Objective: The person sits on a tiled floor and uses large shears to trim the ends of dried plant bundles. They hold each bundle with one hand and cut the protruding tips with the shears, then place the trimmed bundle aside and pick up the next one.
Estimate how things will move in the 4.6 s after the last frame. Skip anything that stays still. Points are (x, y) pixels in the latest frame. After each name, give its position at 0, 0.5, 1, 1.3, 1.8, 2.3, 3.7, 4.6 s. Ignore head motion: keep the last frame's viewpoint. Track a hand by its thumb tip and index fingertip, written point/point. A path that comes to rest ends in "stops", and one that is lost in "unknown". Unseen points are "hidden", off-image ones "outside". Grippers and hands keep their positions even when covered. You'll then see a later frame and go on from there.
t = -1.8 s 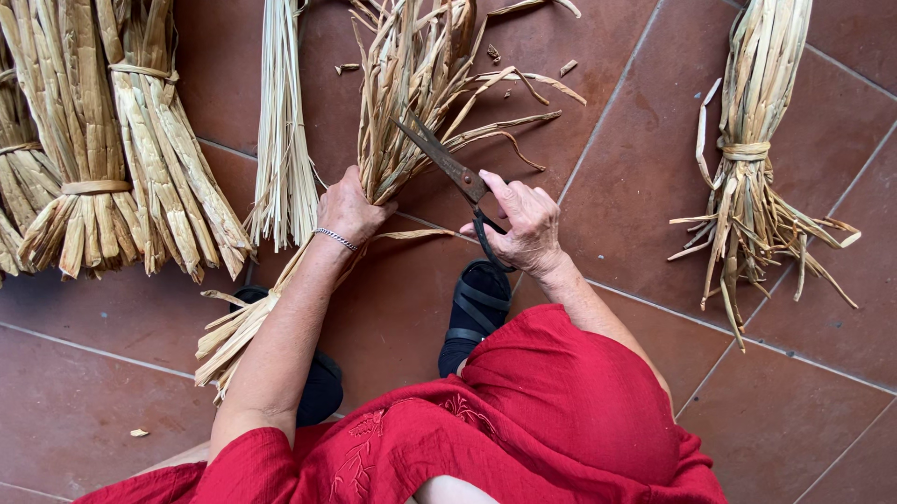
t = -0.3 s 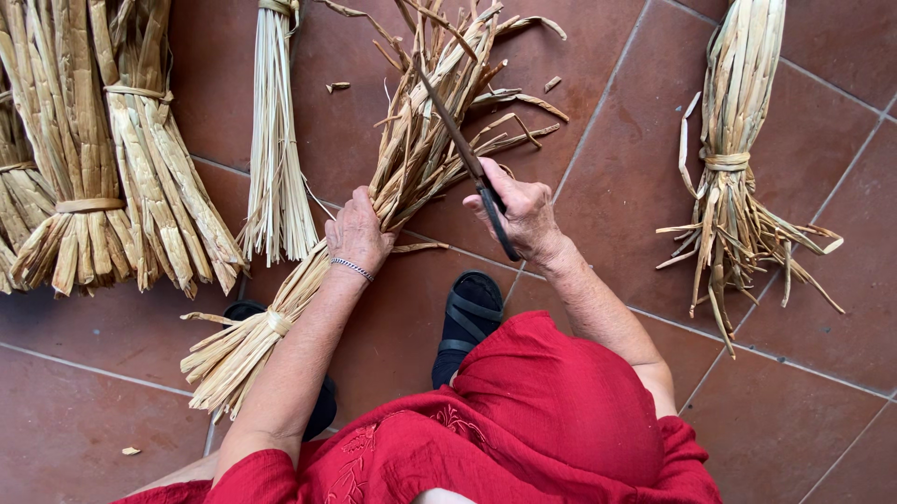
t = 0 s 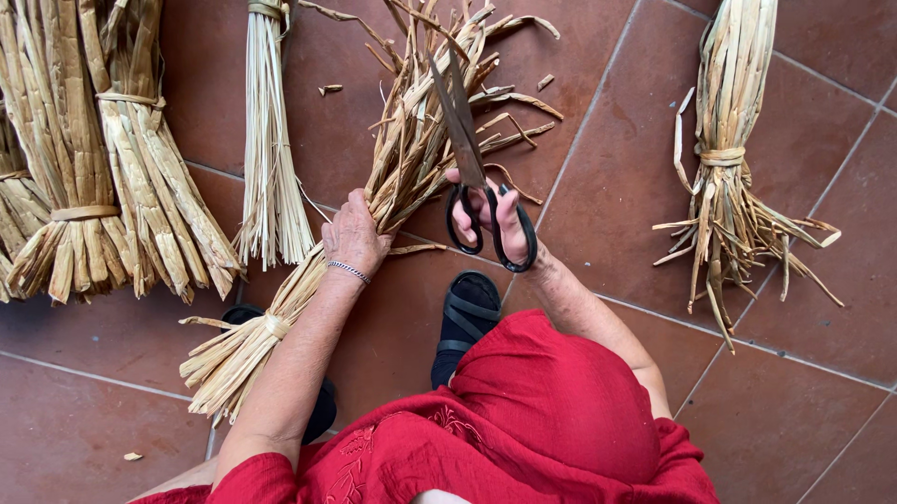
large black-handled shears: (472, 172) (484, 156) (506, 159) (511, 155) (490, 217) (513, 179) (456, 219) (479, 235)
tied bundle of dried stalks with ragged tips: (369, 214) (370, 215) (359, 220) (358, 223) (314, 204) (331, 215) (310, 211) (275, 212)
left hand: (389, 238)/(365, 200) (395, 233)/(364, 197) (392, 237)/(359, 202) (386, 238)/(364, 203) (344, 215)/(336, 189) (359, 232)/(353, 207) (324, 200)/(334, 202) (280, 183)/(295, 179)
right hand: (520, 195)/(450, 171) (516, 172)/(464, 165) (480, 194)/(521, 147) (490, 178)/(521, 140) (484, 247)/(497, 195) (509, 204)/(506, 169) (473, 243)/(447, 204) (471, 267)/(482, 217)

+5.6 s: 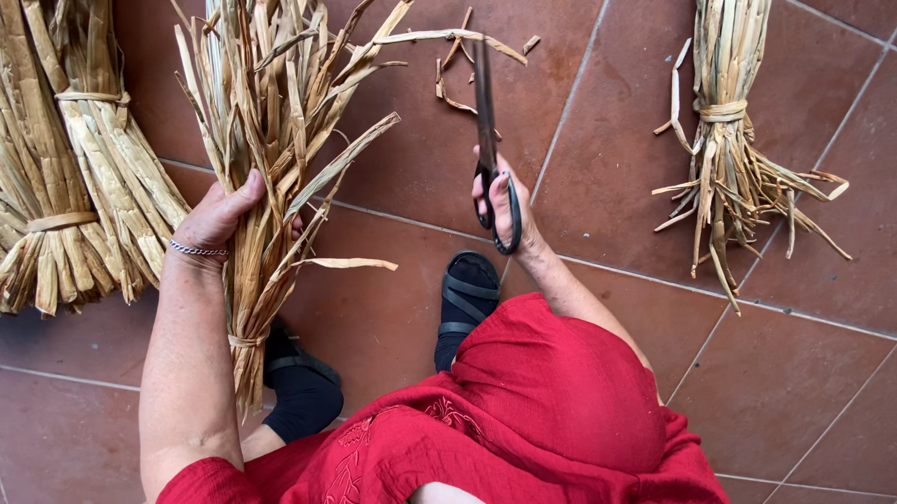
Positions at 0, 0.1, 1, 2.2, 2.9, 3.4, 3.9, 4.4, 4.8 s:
large black-handled shears: (488, 157) (501, 137) (415, 201) (427, 228) (402, 212) (441, 191) (484, 165) (489, 165) (498, 164)
tied bundle of dried stalks with ragged tips: (264, 203) (264, 202) (257, 185) (251, 180) (247, 189) (232, 206) (227, 218) (235, 232) (241, 230)
left hand: (261, 173)/(281, 167) (261, 174)/(282, 166) (232, 129)/(272, 132) (227, 118)/(266, 132) (215, 135)/(268, 141) (208, 158)/(255, 167) (208, 191)/(244, 190) (231, 217)/(251, 200) (240, 235)/(248, 206)
right hand: (502, 182)/(479, 148) (508, 162)/(488, 134) (421, 242)/(413, 181) (427, 269)/(418, 205) (417, 234)/(402, 216) (450, 225)/(431, 180) (479, 209)/(490, 149) (480, 194)/(489, 154) (499, 190)/(494, 155)

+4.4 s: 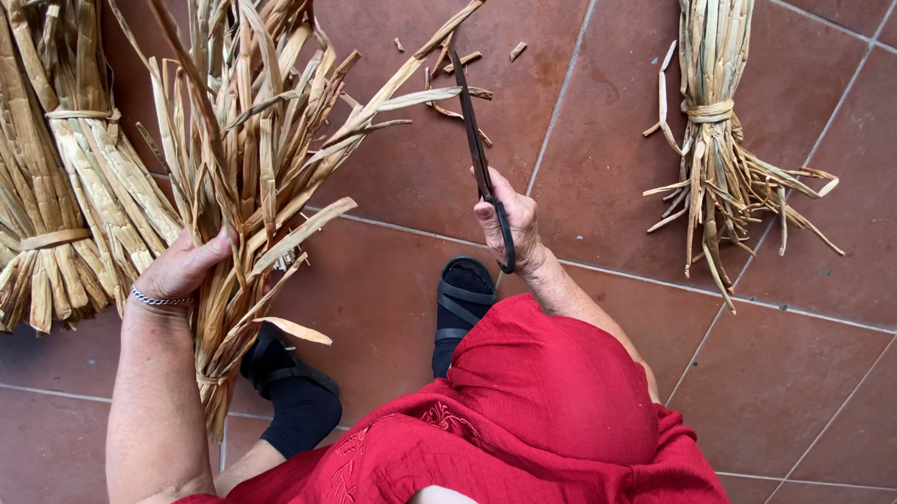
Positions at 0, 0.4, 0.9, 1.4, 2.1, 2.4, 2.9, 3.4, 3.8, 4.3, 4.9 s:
large black-handled shears: (484, 178) (492, 176) (513, 154) (471, 188) (480, 175) (496, 176) (457, 231) (484, 234) (489, 220) (501, 199) (453, 199)
tied bundle of dried stalks with ragged tips: (235, 249) (241, 247) (276, 254) (295, 263) (308, 258) (313, 251) (311, 232) (303, 236) (304, 239) (304, 244) (314, 251)
left hand: (232, 235)/(250, 217) (241, 252)/(247, 222) (292, 276)/(275, 259) (319, 280)/(295, 249) (324, 276)/(309, 237) (361, 236)/(316, 169) (335, 194)/(327, 177) (319, 184)/(290, 160) (308, 187)/(282, 164) (307, 188)/(297, 171) (309, 199)/(310, 194)
right hand: (476, 206)/(483, 166) (494, 202)/(489, 166) (514, 171)/(497, 166) (474, 208)/(473, 183) (496, 190)/(471, 189) (507, 186)/(485, 185) (477, 274)/(465, 221) (488, 281)/(494, 223) (479, 253)/(495, 206) (491, 227)/(496, 192) (484, 218)/(445, 188)

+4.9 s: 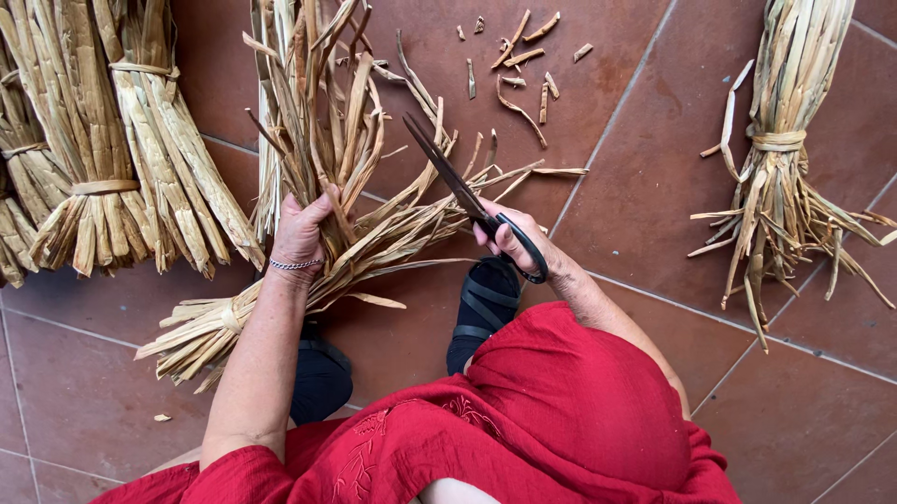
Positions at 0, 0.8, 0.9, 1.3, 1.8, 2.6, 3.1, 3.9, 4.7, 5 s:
large black-handled shears: (474, 209) (477, 213) (479, 214) (476, 224) (497, 222) (461, 229) (458, 215) (482, 227) (439, 239) (454, 233)
left hand: (331, 188)/(332, 183) (345, 198)/(337, 183) (343, 199)/(334, 181) (336, 200)/(330, 179) (345, 190)/(338, 179) (349, 182)/(340, 163) (354, 185)/(340, 167) (326, 173)/(320, 156) (319, 188)/(317, 169) (341, 187)/(335, 165)
right hand: (503, 233)/(467, 195) (498, 253)/(476, 199) (504, 252)/(477, 199) (508, 259)/(475, 209) (493, 253)/(486, 210) (460, 249)/(458, 216) (456, 266)/(471, 200) (481, 251)/(479, 223) (443, 260)/(434, 228) (461, 265)/(449, 224)

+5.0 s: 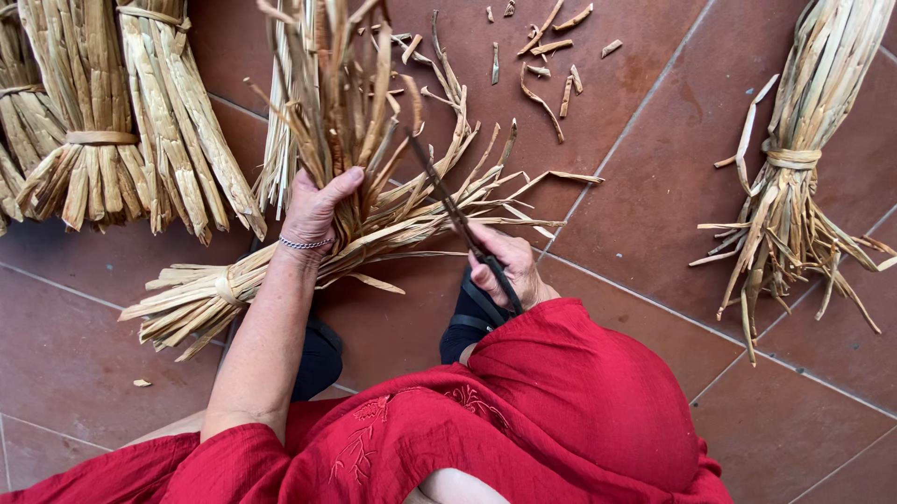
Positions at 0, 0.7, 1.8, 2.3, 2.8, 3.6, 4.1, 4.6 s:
large black-handled shears: (465, 231) (447, 223) (446, 216) (546, 144) (556, 165) (498, 206) (500, 216) (465, 215)
tied bundle of dried stalks with ragged tips: (342, 227) (349, 223) (354, 220) (351, 235) (355, 230) (359, 228) stops
left hand: (352, 172)/(346, 148) (362, 165)/(350, 141) (362, 159)/(361, 148) (372, 189)/(372, 174) (372, 180)/(371, 168) (386, 182)/(371, 155) (380, 177)/(372, 162) (375, 168)/(385, 160)
right hand: (471, 264)/(461, 220) (456, 263)/(456, 212) (443, 249)/(450, 202) (565, 184)/(539, 122) (550, 205)/(537, 159) (500, 229)/(493, 199) (508, 252)/(495, 200) (493, 237)/(459, 219)

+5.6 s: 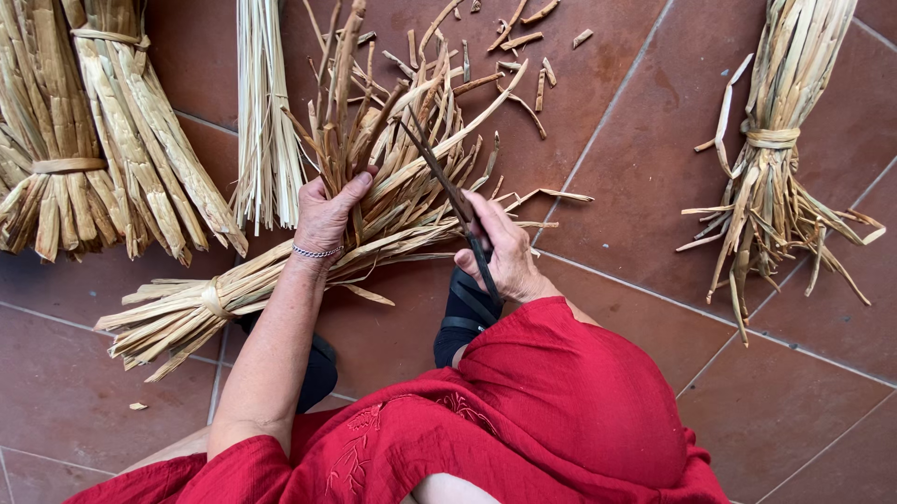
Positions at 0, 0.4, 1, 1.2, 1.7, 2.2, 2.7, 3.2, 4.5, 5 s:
large black-handled shears: (464, 213) (470, 200) (477, 199) (467, 208) (463, 212) (458, 211) (455, 203) (453, 203) (458, 210) (432, 226)
left hand: (367, 180)/(369, 168) (371, 183)/(372, 169) (359, 173)/(355, 156) (369, 181)/(353, 158) (346, 169)/(335, 154) (334, 158)/(336, 157) (352, 171)/(350, 162) (349, 173)/(351, 163) (333, 156)/(344, 142) (358, 168)/(365, 150)
right hand: (454, 252)/(468, 192) (455, 234)/(474, 180) (471, 224)/(472, 190) (467, 239)/(469, 194) (467, 255)/(463, 202) (463, 241)/(454, 204) (456, 226)/(449, 195) (465, 238)/(454, 185) (464, 219)/(448, 218) (466, 251)/(424, 223)

